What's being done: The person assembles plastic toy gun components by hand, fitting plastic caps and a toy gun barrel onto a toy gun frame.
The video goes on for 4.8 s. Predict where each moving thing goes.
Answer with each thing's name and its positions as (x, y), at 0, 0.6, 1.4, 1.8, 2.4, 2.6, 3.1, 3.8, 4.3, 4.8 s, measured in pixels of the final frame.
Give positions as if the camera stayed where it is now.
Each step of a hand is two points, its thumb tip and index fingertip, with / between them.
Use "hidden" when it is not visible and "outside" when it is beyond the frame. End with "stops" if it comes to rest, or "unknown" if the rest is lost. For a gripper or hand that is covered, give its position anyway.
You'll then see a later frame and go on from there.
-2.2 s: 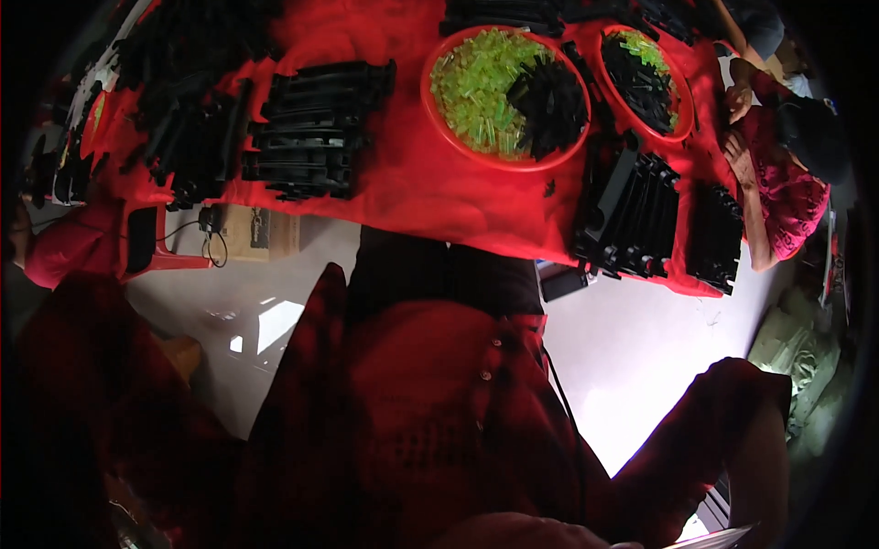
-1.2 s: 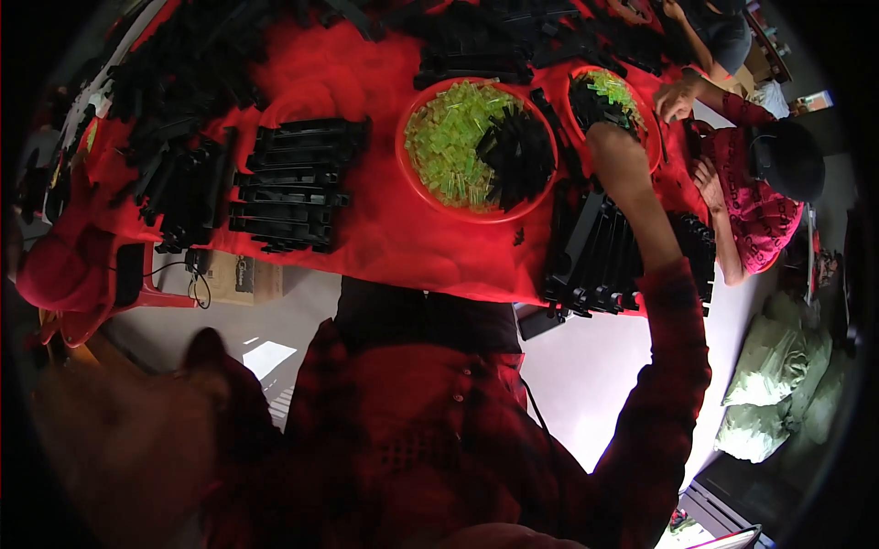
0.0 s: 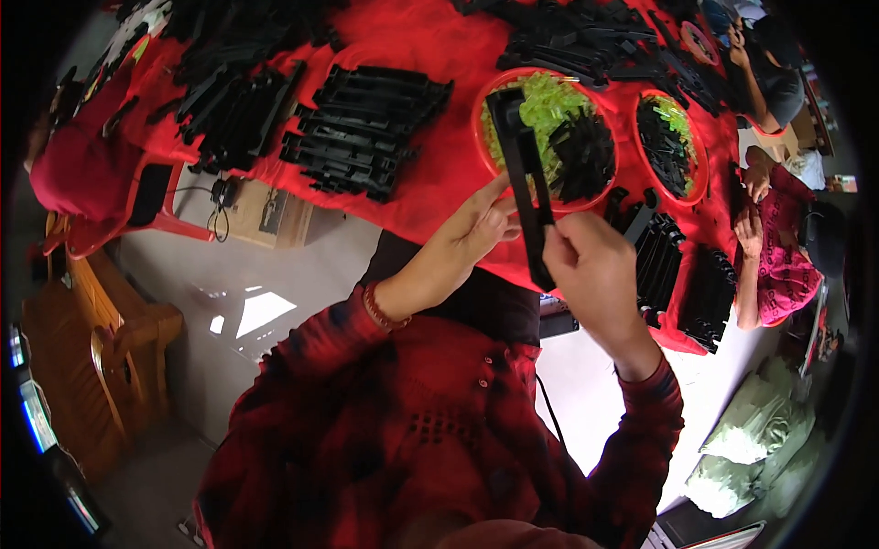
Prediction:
long black plastic frame: (523, 185) (470, 245) (467, 269) (477, 226) (497, 238) (483, 242) (467, 264) (488, 227) (488, 214) (485, 211)
left hand: (500, 212)/(516, 189) (461, 216)/(493, 228) (481, 242)/(503, 238) (447, 183)/(498, 211) (483, 204)/(511, 219) (477, 198)/(517, 219) (488, 212)/(505, 249) (461, 196)/(519, 216) (462, 186)/(514, 211) (465, 183)/(506, 212)
right hand: (553, 231)/(569, 240) (505, 270)/(508, 278) (534, 247)/(541, 216) (527, 267)/(542, 245) (460, 319)/(480, 301) (457, 319)/(474, 300) (523, 273)/(540, 243) (499, 290)/(525, 271) (472, 302)/(503, 259) (481, 298)/(489, 267)

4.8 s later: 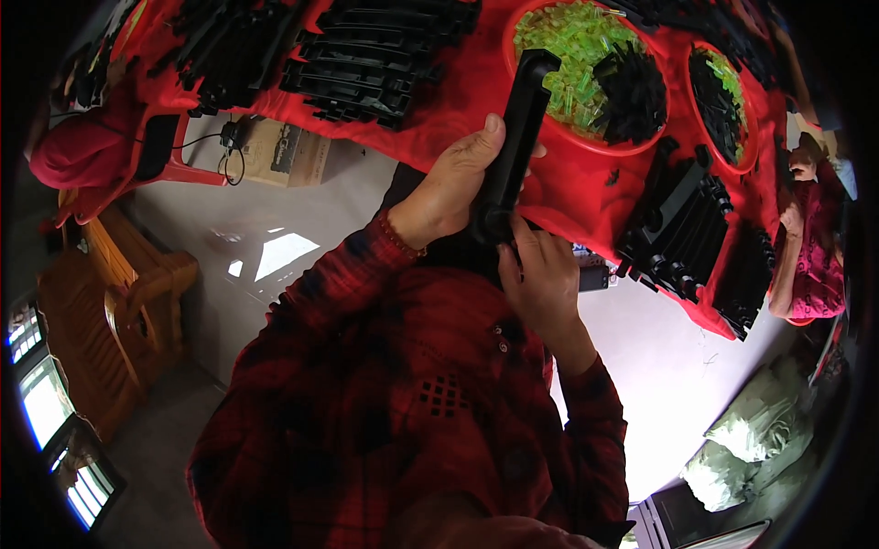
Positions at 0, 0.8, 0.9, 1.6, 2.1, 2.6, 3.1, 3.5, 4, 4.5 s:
long black plastic frame: (514, 145) (492, 147) (492, 148) (493, 186) (510, 170) (515, 151) (514, 161) (515, 160) (489, 146) (485, 170)
left hand: (491, 113)/(538, 151) (479, 104)/(518, 143) (478, 104)/(520, 142) (502, 141)/(520, 189) (496, 157)/(520, 190) (492, 130)/(541, 137) (494, 131)/(542, 153) (496, 137)/(540, 156) (468, 132)/(512, 143) (462, 148)/(506, 158)
right hand: (506, 247)/(517, 212) (508, 244)/(505, 226) (508, 243)/(506, 225) (557, 202)/(608, 161) (563, 217)/(579, 195) (505, 243)/(531, 221) (493, 255)/(508, 230) (489, 258)/(502, 230) (569, 175)/(580, 154) (557, 83)/(569, 74)

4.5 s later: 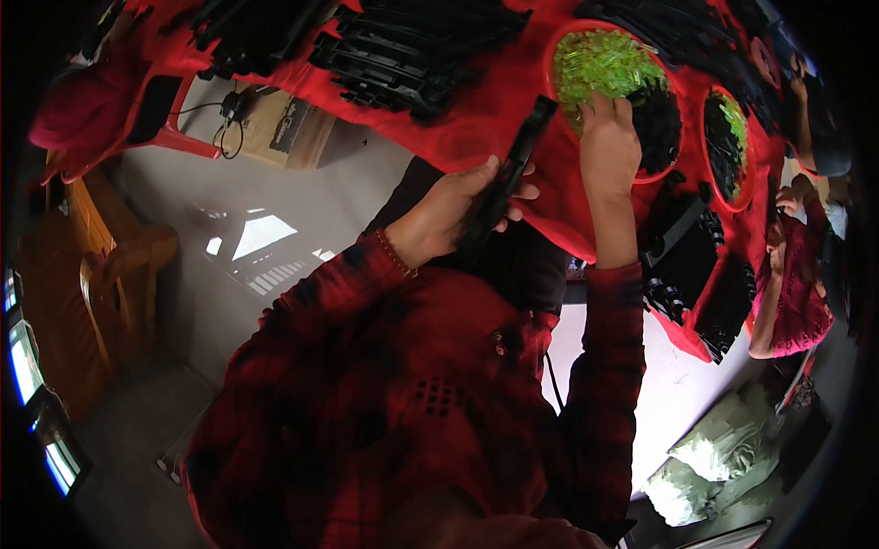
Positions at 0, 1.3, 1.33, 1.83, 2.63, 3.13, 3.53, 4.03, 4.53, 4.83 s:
long black plastic frame: (507, 178) (531, 187) (533, 188) (531, 186) (526, 193) (526, 190) (530, 193) (530, 195) (542, 198) (545, 202)
small translucent green tube: hidden (621, 109) (625, 111) (535, 180) hidden hidden hidden hidden hidden hidden
left hand: (490, 154)/(527, 169) (513, 173)/(548, 179) (514, 173)/(548, 179) (510, 174)/(535, 181) (512, 180)/(532, 189) (511, 178)/(532, 183) (512, 185)/(533, 178) (514, 190)/(534, 179) (524, 194)/(547, 179) (525, 192)/(547, 179)
right hand: (584, 106)/(596, 99) (613, 115)/(624, 107) (622, 115)/(629, 109) (548, 163)/(552, 159) (531, 184)/(534, 175) (528, 189)/(551, 152) (526, 190)/(547, 173) (527, 192)/(539, 182) (530, 207)/(534, 181) (531, 210)/(538, 188)

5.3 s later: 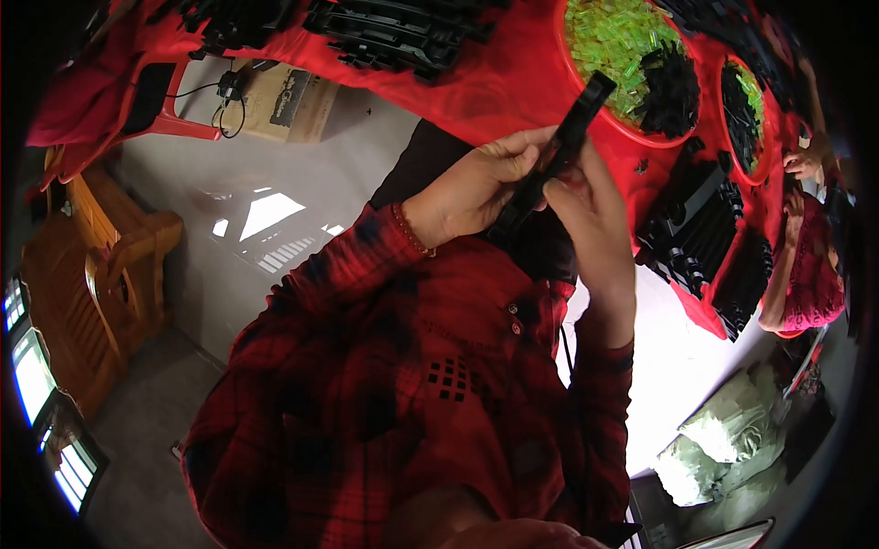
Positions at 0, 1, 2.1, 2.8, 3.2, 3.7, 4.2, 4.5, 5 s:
long black plastic frame: (554, 156) (568, 165) (556, 164) (534, 189) (542, 176) (538, 152) stops
left hand: (533, 148)/(558, 136) (543, 153)/(577, 144) (537, 149)/(565, 141) (529, 167)/(551, 170) (524, 152)/(552, 155) (519, 137)/(544, 150) (520, 134)/(544, 148) (521, 133)/(541, 154) (522, 134)/(541, 155)
right hand: (546, 185)/(552, 146) (606, 183)/(597, 155) (569, 206)/(572, 169) (532, 220)/(541, 200) (547, 205)/(550, 189) (668, 72)/(671, 61) (664, 60)/(668, 55) (639, 73)/(648, 63) (660, 69)/(664, 62)

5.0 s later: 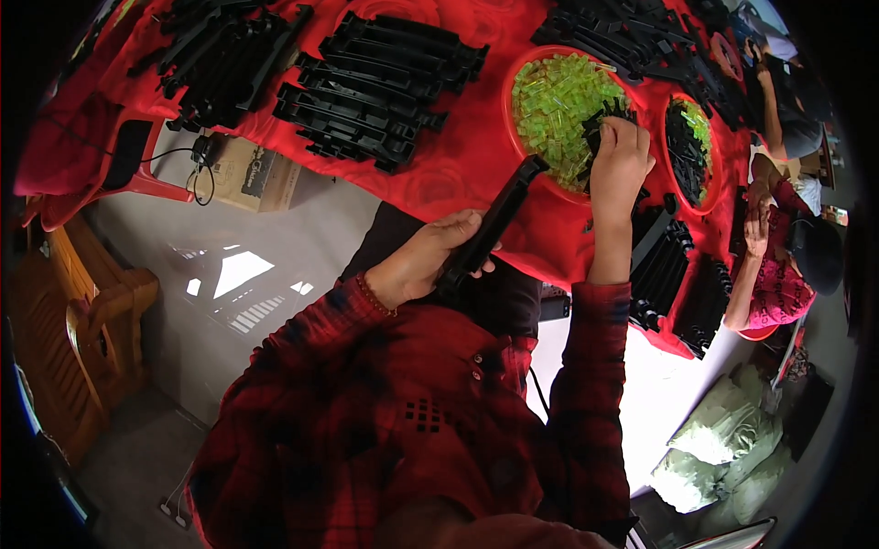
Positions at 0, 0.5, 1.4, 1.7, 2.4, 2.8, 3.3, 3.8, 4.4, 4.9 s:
long black plastic frame: (492, 224) (491, 223) (492, 226) (489, 235) (471, 241) (470, 239) (466, 238) (472, 241) (482, 246) (485, 249)
small black plastic cap strip: hidden hidden (574, 191) (559, 226) (528, 229) (528, 229) (531, 231) (534, 231) (548, 233) (501, 253)
left hand: (473, 213)/(491, 229) (473, 212)/(493, 228) (470, 215)/(498, 226) (471, 219)/(504, 229) (461, 237)/(488, 236) (450, 224)/(489, 234) (447, 222)/(483, 232) (451, 223)/(492, 233) (460, 232)/(497, 243) (468, 237)/(495, 246)
right hand: (603, 128)/(606, 120) (598, 126)/(598, 116) (580, 186)/(571, 165) (571, 226)/(567, 213) (546, 247)/(551, 229) (536, 222)/(545, 209) (534, 231)/(543, 214) (541, 237)/(545, 229) (553, 243)/(557, 237) (517, 255)/(506, 239)

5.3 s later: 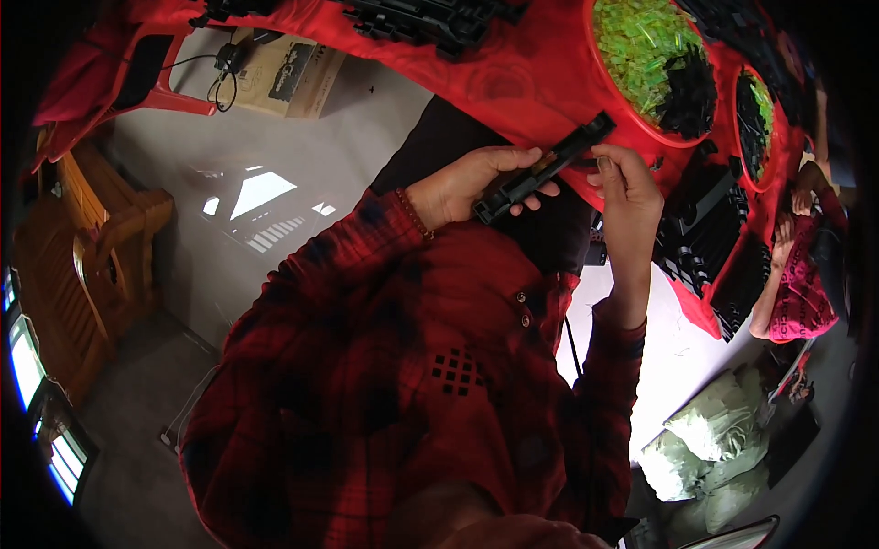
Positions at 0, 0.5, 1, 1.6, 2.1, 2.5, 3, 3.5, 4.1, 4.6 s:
long black plastic frame: (544, 167) (543, 165) (539, 153) (546, 156) (544, 165) (544, 165) (547, 167) (552, 175) (554, 176) (558, 180)
small black plastic cap strip: (584, 163) (574, 177) (564, 192) (583, 170) (548, 166) (545, 165) (547, 167) (551, 174) stops
left hand: (531, 146)/(553, 163) (544, 161)/(554, 166) (554, 184)/(556, 162) (546, 146)/(562, 158) (523, 130)/(552, 168) (526, 130)/(553, 176) (527, 156)/(554, 169) (534, 190)/(552, 174) stops
right hand: (604, 159)/(598, 147) (610, 167)/(604, 147) (576, 190)/(577, 154) (603, 169)/(599, 170) (565, 155)/(570, 152) (560, 156)/(565, 150) (565, 154)/(569, 156) (572, 162)/(576, 164) (573, 166)/(574, 167) (570, 169)/(573, 170)

